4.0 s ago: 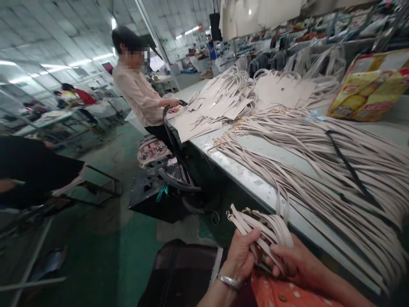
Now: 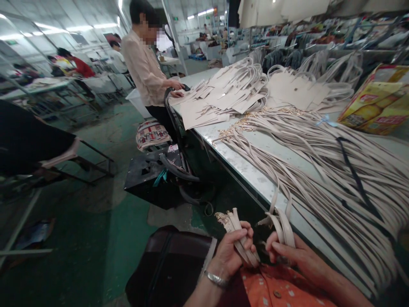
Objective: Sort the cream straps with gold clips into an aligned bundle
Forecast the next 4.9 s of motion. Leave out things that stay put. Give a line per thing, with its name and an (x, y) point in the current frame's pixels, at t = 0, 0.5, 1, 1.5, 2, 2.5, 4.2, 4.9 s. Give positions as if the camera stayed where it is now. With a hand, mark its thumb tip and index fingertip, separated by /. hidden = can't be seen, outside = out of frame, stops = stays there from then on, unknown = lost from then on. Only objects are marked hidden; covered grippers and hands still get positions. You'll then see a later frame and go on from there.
bundle of cream straps with gold clips: (249, 247) (264, 235) (262, 233) (255, 244) (256, 234) (252, 237) (265, 222) (258, 229)
right hand: (271, 246)/(269, 254) (275, 266)/(264, 280) (275, 268)/(257, 268) (279, 273)/(256, 261) (277, 268)/(259, 264) (275, 265)/(255, 255) unknown

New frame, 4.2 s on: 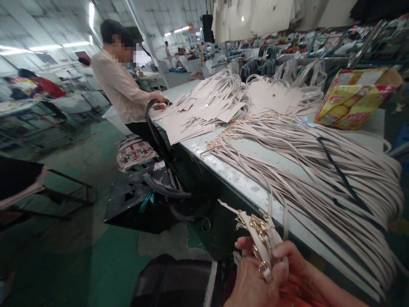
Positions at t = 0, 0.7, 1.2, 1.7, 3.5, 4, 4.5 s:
bundle of cream straps with gold clips: (265, 245) (260, 254) (260, 253) (263, 249) (257, 256) (272, 254) (282, 247)
left hand: (279, 265)/(283, 260) (255, 250)/(254, 241) (228, 224)/(233, 243) (226, 236)/(226, 247) (228, 236)/(230, 231) (234, 259)/(235, 234) (238, 242)/(244, 242)

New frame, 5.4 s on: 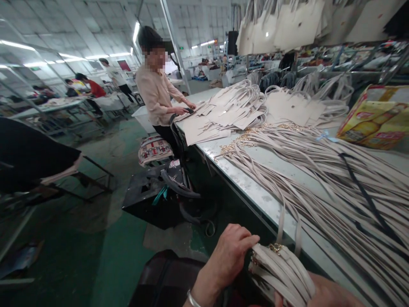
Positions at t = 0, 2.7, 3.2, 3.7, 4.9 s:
bundle of cream straps with gold clips: (284, 275) outside outside outside outside
left hand: (249, 241)/(260, 238) outside outside outside outside

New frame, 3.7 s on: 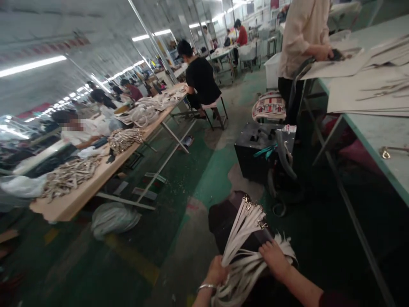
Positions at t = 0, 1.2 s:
bundle of cream straps with gold clips: (243, 256) (240, 246)
left hand: (228, 268)/(227, 264) (215, 253)/(212, 234)
right hand: (266, 253)/(261, 255) (262, 270)/(245, 244)

